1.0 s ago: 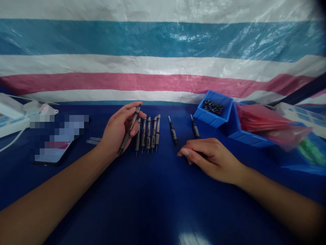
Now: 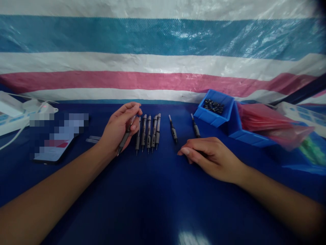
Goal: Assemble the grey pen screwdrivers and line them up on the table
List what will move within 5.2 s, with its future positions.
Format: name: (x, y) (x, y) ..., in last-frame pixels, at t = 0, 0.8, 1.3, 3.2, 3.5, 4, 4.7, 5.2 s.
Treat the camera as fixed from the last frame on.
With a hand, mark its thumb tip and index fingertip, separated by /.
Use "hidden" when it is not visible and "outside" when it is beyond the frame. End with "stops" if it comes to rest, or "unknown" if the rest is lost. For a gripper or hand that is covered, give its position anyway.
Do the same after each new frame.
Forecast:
grey pen screwdriver: (126, 135) (128, 132) (128, 128) (132, 136) (137, 135) stops
clear pen barrel with grey clip: (94, 141) (94, 141) (94, 141) (94, 141) (94, 141) (94, 141) (100, 139) (99, 134)

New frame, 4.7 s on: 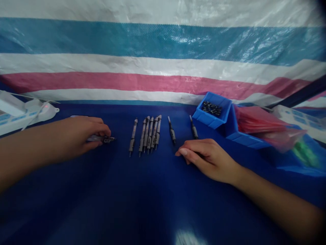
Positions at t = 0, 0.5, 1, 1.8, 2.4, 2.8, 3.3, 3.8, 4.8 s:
clear pen barrel with grey clip: (101, 140) (101, 134) (130, 127) hidden hidden hidden hidden (154, 144) (155, 142)
grey pen grip with inner shaft: (194, 130) (194, 130) (194, 130) (194, 130) (190, 128) (187, 128) (175, 146) (178, 147) (174, 147)
left hand: (105, 143)/(110, 139) (102, 136)/(109, 133) (133, 123)/(128, 119) (128, 99)/(129, 92) (144, 120)/(150, 113) (149, 129)/(157, 121) (153, 139)/(163, 129) (157, 146)/(164, 141) (157, 144)/(165, 136)
right hand: (181, 152)/(181, 161) (181, 152)/(183, 163) (181, 152)/(183, 162) (187, 134)/(181, 128) (191, 132)/(188, 126) (191, 135)/(190, 121) (185, 148)/(176, 140) (185, 147)/(176, 139) (184, 152)/(175, 144)

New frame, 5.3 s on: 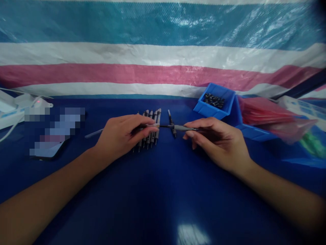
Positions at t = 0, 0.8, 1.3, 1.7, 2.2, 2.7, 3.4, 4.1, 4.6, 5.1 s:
clear pen barrel with grey clip: (150, 126) (155, 126) (153, 129) (152, 128) (153, 131) (155, 136) (153, 129) (154, 134) (154, 133) (134, 105)
grey pen grip with inner shaft: (180, 128) (183, 123) (181, 129) (181, 128) (181, 131) (183, 137) (180, 129) (180, 135) (180, 135) (161, 100)
left hand: (156, 130)/(157, 123) (154, 131)/(160, 122) (156, 134)/(157, 127) (156, 133)/(157, 126) (159, 135)/(158, 129) (160, 140)/(162, 134) (160, 135)/(158, 129) (160, 138)/(162, 132) (159, 139)/(162, 132) (141, 109)/(133, 104)
right hand: (187, 135)/(185, 126) (190, 124)/(190, 119) (187, 127)/(186, 130) (186, 133)/(184, 124) (187, 130)/(183, 135) (191, 125)/(186, 144) (187, 132)/(184, 126) (185, 133)/(185, 142) (183, 141)/(181, 140) (187, 133)/(180, 132)

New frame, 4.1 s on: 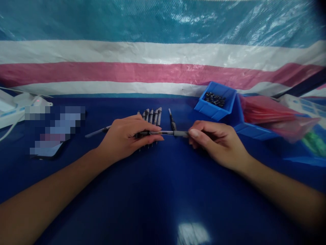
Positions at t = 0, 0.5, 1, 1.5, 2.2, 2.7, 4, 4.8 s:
clear pen barrel with grey clip: (155, 133) (154, 132) (135, 103) (121, 103) (122, 108) (124, 111) stops
grey pen grip with inner shaft: (181, 134) (181, 134) (162, 98) (110, 127) (116, 129) (116, 132) stops
left hand: (161, 137)/(163, 131) (160, 138)/(163, 131) (141, 108)/(134, 103) (127, 97)/(130, 87) (129, 96)/(129, 90) (132, 97)/(130, 94) (131, 97)/(131, 94) (128, 97)/(133, 95)
right hand: (186, 131)/(187, 141) (184, 140)/(183, 139) (189, 132)/(181, 131) (192, 128)/(184, 122) (194, 127)/(187, 115) (194, 125)/(190, 111) (191, 129)/(185, 115) (188, 132)/(181, 122)

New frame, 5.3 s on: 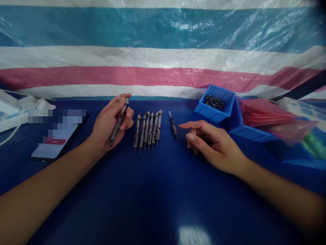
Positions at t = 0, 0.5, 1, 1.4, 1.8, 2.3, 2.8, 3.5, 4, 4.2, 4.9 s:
clear pen barrel with grey clip: (124, 110) (124, 111) (123, 110) (121, 116) (121, 118) (123, 111) stops
right hand: (187, 136)/(180, 128) (187, 135)/(178, 132) (187, 135)/(178, 133) (187, 135)/(178, 134) (193, 132)/(179, 135) (190, 132)/(179, 136) (190, 133)/(179, 137) (189, 134)/(179, 139) (189, 135)/(179, 140) stops

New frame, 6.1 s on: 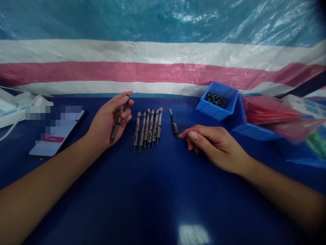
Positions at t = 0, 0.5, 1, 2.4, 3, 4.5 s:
grey pen grip with inner shaft: (115, 132) (116, 130) (112, 130) (129, 163) hidden hidden
left hand: (129, 99)/(130, 93) (125, 95)/(129, 88) (126, 96)/(129, 91) (157, 146)/(162, 126) (156, 165)/(168, 132) (156, 181)/(175, 135)
right hand: (188, 134)/(179, 139) (187, 135)/(179, 140) (187, 135)/(179, 140) (181, 143)/(176, 138) (183, 137)/(177, 134) (189, 126)/(185, 133)

